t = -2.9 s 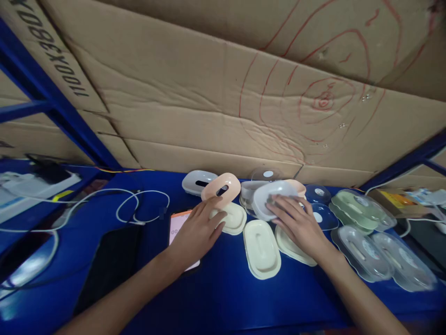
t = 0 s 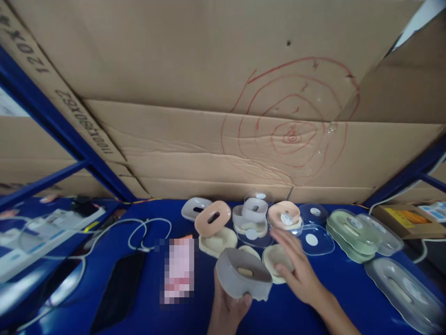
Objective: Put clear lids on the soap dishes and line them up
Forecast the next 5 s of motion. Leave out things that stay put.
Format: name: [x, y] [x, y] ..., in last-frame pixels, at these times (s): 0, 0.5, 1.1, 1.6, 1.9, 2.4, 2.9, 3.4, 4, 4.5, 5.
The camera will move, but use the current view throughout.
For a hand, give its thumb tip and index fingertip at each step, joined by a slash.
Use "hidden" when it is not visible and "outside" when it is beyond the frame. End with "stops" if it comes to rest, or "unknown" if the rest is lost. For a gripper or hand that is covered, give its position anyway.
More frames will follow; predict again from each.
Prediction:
grey slotted soap tray: [244, 274] [246, 265] [258, 209] stops
cream soap dish base: [245, 273] [236, 290] [224, 244] [220, 249] stops
grey slotted soap tray: [406, 291] [406, 291] [388, 280] [349, 300] [244, 277] [256, 239] [262, 283] [268, 299] [260, 268] [240, 207] [240, 207]
cream soap dish base: hidden hidden hidden [324, 287] [244, 302] [232, 228] [217, 237] [218, 264] [217, 264] [216, 251] [217, 210]
clear plastic lid: [411, 288] [411, 288] [389, 270] [360, 306] [248, 279] [266, 245] [279, 259] [280, 229] [275, 230] stops
left hand: [248, 299]/[226, 257] [247, 304]/[225, 254] [231, 266]/[210, 237] [234, 281]/[215, 245] [249, 306]/[226, 255] [238, 244]/[236, 229] [248, 251]/[243, 228] outside/[263, 310] [238, 310]/[236, 280] [215, 291]/[222, 279] [225, 241]/[228, 223]
right hand: [277, 254]/[275, 229] [270, 274]/[260, 264] [359, 254]/[367, 235] [341, 320]/[358, 281] [246, 316]/[255, 260] [255, 272]/[273, 237] [265, 268]/[275, 241] [284, 253]/[279, 234] [265, 286]/[267, 257] [296, 229]/[301, 208] [341, 245]/[360, 226]

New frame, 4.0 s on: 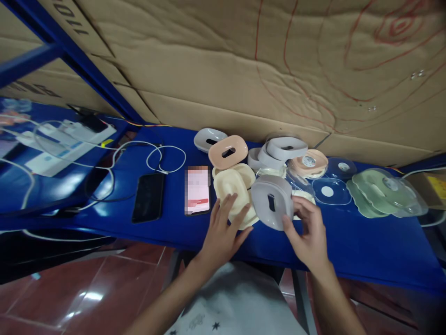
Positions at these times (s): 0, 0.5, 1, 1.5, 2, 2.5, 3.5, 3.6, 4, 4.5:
grey slotted soap tray: [272, 201] [262, 143] stops
cream soap dish base: [231, 191] [232, 180] [239, 139] [229, 153] stops
green slotted soap tray: [376, 191] [376, 191] [380, 187] [259, 234] [247, 224] [282, 163] [275, 164] stops
cream soap dish base: hidden hidden hidden [260, 234] [244, 225] [238, 212] [249, 200] stops
clear plastic lid: [385, 186] [385, 186] [390, 185] [298, 216] [296, 183] stops
green slotted soap tray: hidden hidden hidden [363, 198] [363, 198] [363, 198] [367, 219] [368, 220] [338, 220] [257, 235]
clear plastic lid: hidden hidden hidden [368, 194] [368, 194] [368, 194] [372, 216] [373, 218] [352, 223] [319, 184]
left hand: [249, 225]/[251, 206] [232, 210]/[240, 203] [246, 172]/[250, 155] [268, 275]/[244, 200] [254, 250]/[233, 199] [255, 232]/[225, 185] [250, 220]/[256, 203] [252, 218]/[258, 201] [283, 275]/[263, 205] [260, 270]/[246, 204]
right hand: [281, 216]/[289, 194] [331, 175]/[348, 154] [364, 199]/[402, 187] [299, 242]/[301, 204] [291, 208]/[297, 183] [281, 190]/[277, 172] [357, 223]/[377, 216] [356, 227]/[388, 223] [338, 243]/[365, 227] [322, 194]/[341, 175]

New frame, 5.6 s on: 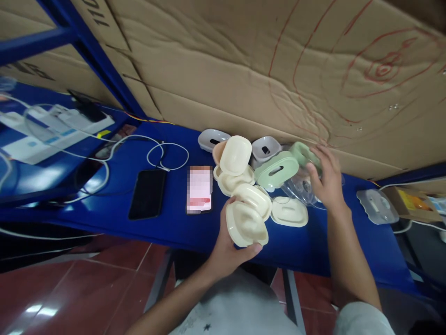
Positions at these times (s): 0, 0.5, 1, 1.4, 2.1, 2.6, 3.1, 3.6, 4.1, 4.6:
cream soap dish base: [246, 224] [274, 223] [213, 168] [218, 138] stops
grey slotted soap tray: [377, 207] [377, 207] [377, 207] [377, 207] [364, 216] [330, 236] [285, 238] [275, 225] [334, 180] [343, 179]
cream soap dish base: hidden hidden hidden hidden hidden [317, 238] [270, 248] [260, 232] [260, 225] [278, 233]
clear plastic lid: [380, 205] [380, 205] [380, 205] [380, 205] [369, 214] [342, 238] [343, 209] [327, 200] stops
left hand: [260, 246]/[235, 200] [271, 251]/[254, 200] [217, 185]/[200, 172] [217, 149]/[211, 138] [221, 173]/[214, 152] [304, 281]/[289, 219] [288, 272]/[268, 210] [282, 254]/[264, 203] [273, 246]/[249, 197] [288, 264]/[266, 204]
right hand: [308, 164]/[308, 150] [283, 238]/[273, 230] [285, 231]/[286, 219] [331, 235]/[333, 223] [357, 219]/[372, 213] [328, 256]/[341, 244] [335, 214]/[347, 205] [286, 252]/[277, 227] [338, 189]/[336, 181] [280, 265]/[275, 225]

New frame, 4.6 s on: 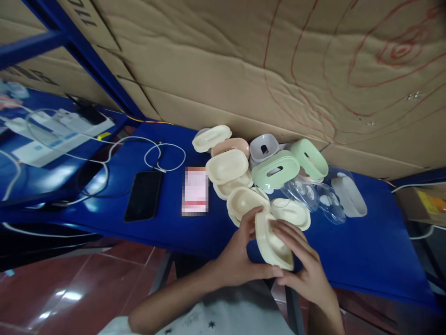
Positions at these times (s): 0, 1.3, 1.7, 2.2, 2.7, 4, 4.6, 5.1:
cream soap dish base: [247, 203] [252, 200] [249, 203] [250, 203] [250, 203] [249, 239] [280, 225] [247, 210]
cream soap dish base: [274, 241] [354, 198] [369, 212] [257, 247] [249, 247] [251, 254] [254, 249] [262, 246]
cream soap dish base: [291, 213] [291, 213] [291, 213] [291, 213] [287, 225] [299, 227] stops
left hand: [282, 277]/[262, 208] [244, 214]/[250, 202] [241, 217]/[245, 212] [247, 265]/[255, 260] [237, 266]/[246, 257] [235, 261]/[243, 255] [242, 265]/[250, 266] [250, 265]/[255, 263]
right hand: [275, 276]/[271, 231] [355, 206]/[354, 199] [359, 222]/[368, 214] [267, 260]/[261, 246] [286, 242]/[286, 228] [258, 268]/[258, 260] [289, 250]/[289, 242] [281, 208]/[276, 195]

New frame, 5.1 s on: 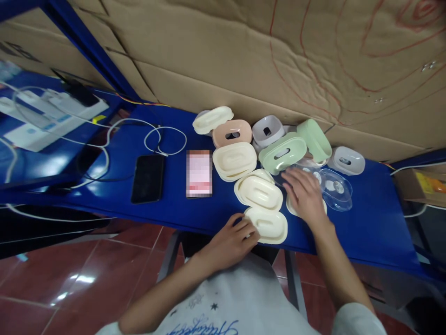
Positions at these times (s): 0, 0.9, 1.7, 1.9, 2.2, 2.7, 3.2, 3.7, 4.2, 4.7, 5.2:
green slotted soap tray: [282, 154] [276, 157] [264, 232] [260, 228] [259, 228] [254, 227] [255, 217] [260, 223] stops
clear plastic lid: [308, 175] [308, 175] [308, 175] [308, 175] [308, 175] [308, 175] [308, 175] [308, 175] [307, 178] [263, 222] [263, 220]
cream soap dish base: [266, 225] [257, 227] hidden hidden hidden hidden [254, 216] [259, 222] [259, 222] [258, 219] [256, 218]
left hand: [254, 241]/[258, 240] [250, 243]/[253, 241] [247, 244]/[254, 226] [248, 253]/[256, 228] [250, 249]/[256, 227] [246, 244]/[253, 226] [242, 236]/[254, 219] [245, 240]/[256, 224] [248, 241]/[257, 225] [245, 240]/[255, 210] [245, 239]/[254, 206]
right hand: [284, 189]/[279, 177] [287, 154]/[281, 144] [276, 224]/[271, 215] [270, 222]/[267, 213] [271, 221]/[266, 214] [263, 246]/[256, 229] [271, 229]/[267, 210] [295, 200]/[312, 177] [300, 190]/[321, 163] [263, 241]/[263, 212] [261, 244]/[264, 211]

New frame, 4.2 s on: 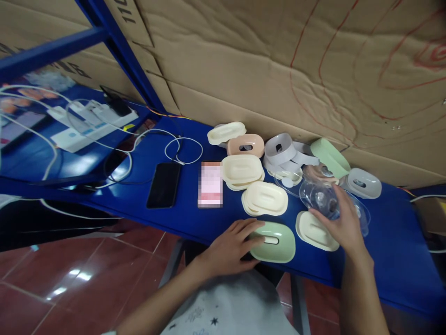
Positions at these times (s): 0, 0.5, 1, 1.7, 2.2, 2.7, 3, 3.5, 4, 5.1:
green slotted soap tray: [271, 241] [270, 240] [270, 239] [270, 239] [294, 246] [385, 251] stops
cream soap dish base: [267, 198] [267, 198] [267, 198] [267, 198] [267, 198] [267, 198] [267, 198] [267, 198] [272, 199] [300, 221]
clear plastic lid: [321, 198] [274, 241] [274, 239] [273, 240] [299, 246] [389, 249] [393, 250] stops
cream soap dish base: [270, 240] [270, 238] [269, 237] [268, 237] [294, 246] [381, 251] stops
cream soap dish base: [316, 231] [316, 231] [316, 231] [316, 231] [316, 231] [316, 231] [324, 231] [273, 238] [262, 235] [258, 234]
left hand: [255, 259]/[266, 242] [253, 256]/[265, 226] [253, 256]/[264, 222] [256, 259]/[264, 221] [257, 259]/[265, 224] [255, 251]/[265, 235] [254, 238]/[263, 226] [255, 258]/[262, 243] [250, 249]/[253, 237] [241, 247]/[248, 244]
right hand: [312, 209]/[336, 183] [271, 260]/[273, 229] [269, 264]/[275, 228] [270, 260]/[268, 239] [294, 269]/[310, 249] [366, 249]/[404, 252] [337, 248]/[343, 239] [272, 250]/[267, 233] [276, 223]/[273, 208] [310, 212]/[333, 192]

